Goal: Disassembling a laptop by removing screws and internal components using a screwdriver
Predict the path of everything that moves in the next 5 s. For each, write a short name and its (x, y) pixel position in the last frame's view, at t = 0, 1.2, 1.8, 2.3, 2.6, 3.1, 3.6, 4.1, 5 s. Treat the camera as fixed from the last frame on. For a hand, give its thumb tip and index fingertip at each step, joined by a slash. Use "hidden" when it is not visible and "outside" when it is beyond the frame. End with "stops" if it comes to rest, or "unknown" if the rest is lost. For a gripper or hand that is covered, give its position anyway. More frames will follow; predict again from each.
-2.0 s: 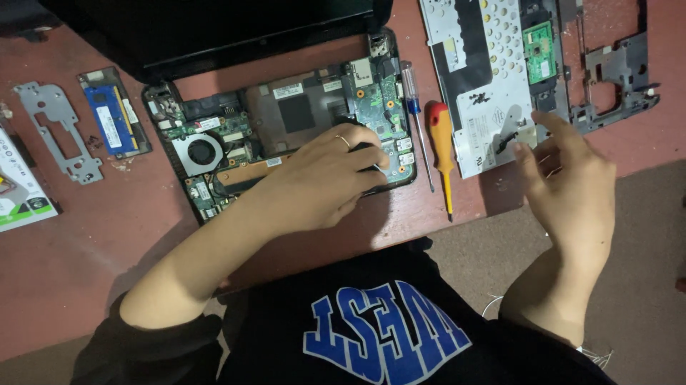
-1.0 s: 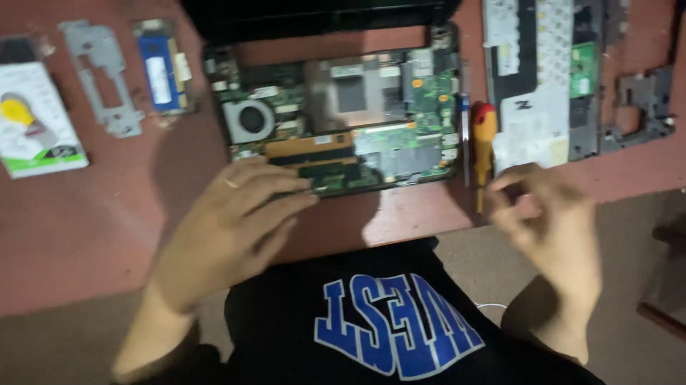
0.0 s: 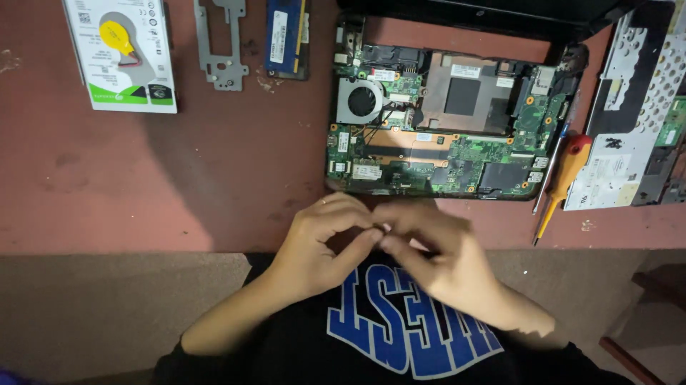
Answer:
yellow screwdriver with red cap: (566, 180) (566, 180) (566, 180) (566, 180) (566, 180) (566, 180) (566, 180) (566, 180) (597, 188)
small black bracket: (383, 228) (383, 189) (383, 190) (383, 189) (413, 191) hidden hidden hidden hidden
left hand: (380, 231)/(379, 239) (369, 193)/(370, 188) (373, 193)/(371, 190) (359, 195)/(370, 192) (360, 195)/(376, 186) (479, 200)/(493, 188) (520, 206)/(531, 197) (535, 227)/(538, 222) (390, 129)/(389, 134)
right hand: (385, 241)/(387, 210) (400, 190)/(398, 184) (394, 193)/(395, 184) (395, 190)/(397, 184) (435, 185)/(436, 177) (618, 197)/(624, 187) (618, 186)/(616, 186) (553, 228)/(551, 231) (588, 198)/(641, 150)

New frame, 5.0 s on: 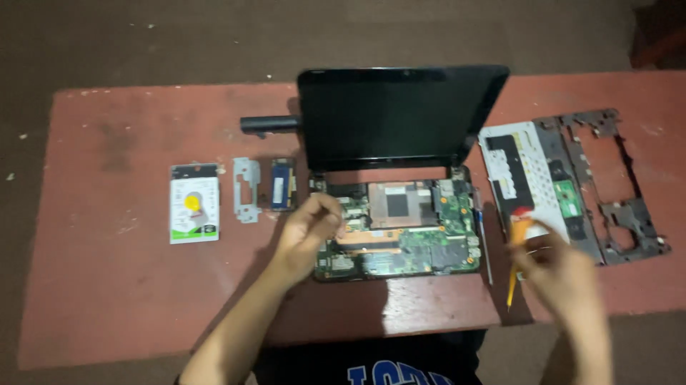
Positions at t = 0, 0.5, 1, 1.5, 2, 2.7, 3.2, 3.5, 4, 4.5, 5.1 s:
yellow screwdriver with red cap: (518, 246) (456, 226) (450, 230) (444, 230) (471, 231) (388, 281) (356, 277) (368, 288) (362, 287) (360, 282) (344, 283)
left hand: (335, 215)/(338, 220) (344, 220)/(349, 221) (344, 220)/(349, 221) (342, 216)/(345, 213) (351, 221)/(353, 185) (336, 259)/(344, 275) (338, 263)/(343, 277) (330, 282)/(374, 263) (354, 285)/(371, 282) (349, 285)/(358, 273) (341, 305)/(378, 254)
right hand: (511, 253)/(531, 214) (439, 232)/(503, 216) (436, 234)/(496, 227) (428, 232)/(491, 227) (452, 235)/(521, 226) (380, 291)/(403, 279) (375, 291)/(360, 273) (352, 295)/(393, 291) (362, 309)/(350, 264) (335, 288)/(379, 275) (332, 311)/(351, 298)

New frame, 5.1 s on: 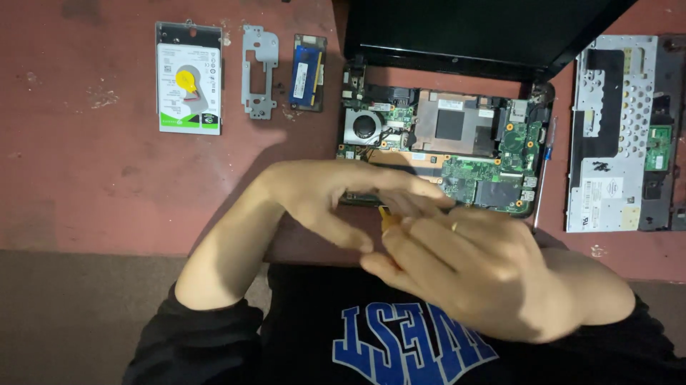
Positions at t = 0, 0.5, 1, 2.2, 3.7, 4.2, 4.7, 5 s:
yellow screwdriver with red cap: (390, 225) (420, 208) (408, 204) (620, 207) hidden hidden (593, 167) (593, 167)
yellow coin-cell battery with wire: (185, 80) (185, 80) (185, 80) (185, 80) (185, 80) (180, 85) (176, 90) (383, 125)
left hand: (381, 250)/(444, 194) (405, 222)/(419, 206) (391, 249)/(430, 204) (313, 188)/(329, 164) (185, 103)/(153, 45) (185, 95)/(164, 67) (196, 82)/(175, 82) (415, 126)/(398, 111)
right hand: (371, 257)/(397, 244) (416, 314)/(399, 200) (390, 234)/(419, 203) (588, 184)/(582, 161) (545, 120)/(553, 94) unknown

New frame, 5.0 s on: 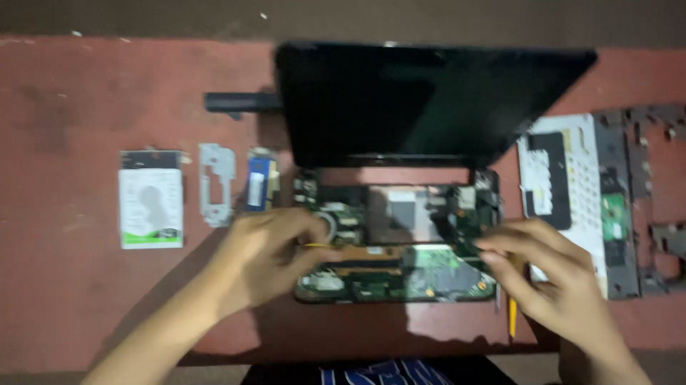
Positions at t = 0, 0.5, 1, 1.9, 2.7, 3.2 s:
yellow coin-cell battery with wire: (315, 246) (406, 238) (480, 232) (461, 234) stops
left hand: (338, 257)/(319, 247) (503, 234)/(498, 236) (481, 222)/(485, 206) (456, 230)/(457, 219) (459, 239)/(458, 224) (450, 240)/(461, 218)
right hand: (488, 257)/(479, 243) (505, 248)/(504, 232) (499, 241)/(502, 238) (479, 241)/(496, 248) (477, 242)/(500, 256) (472, 242)/(489, 246)

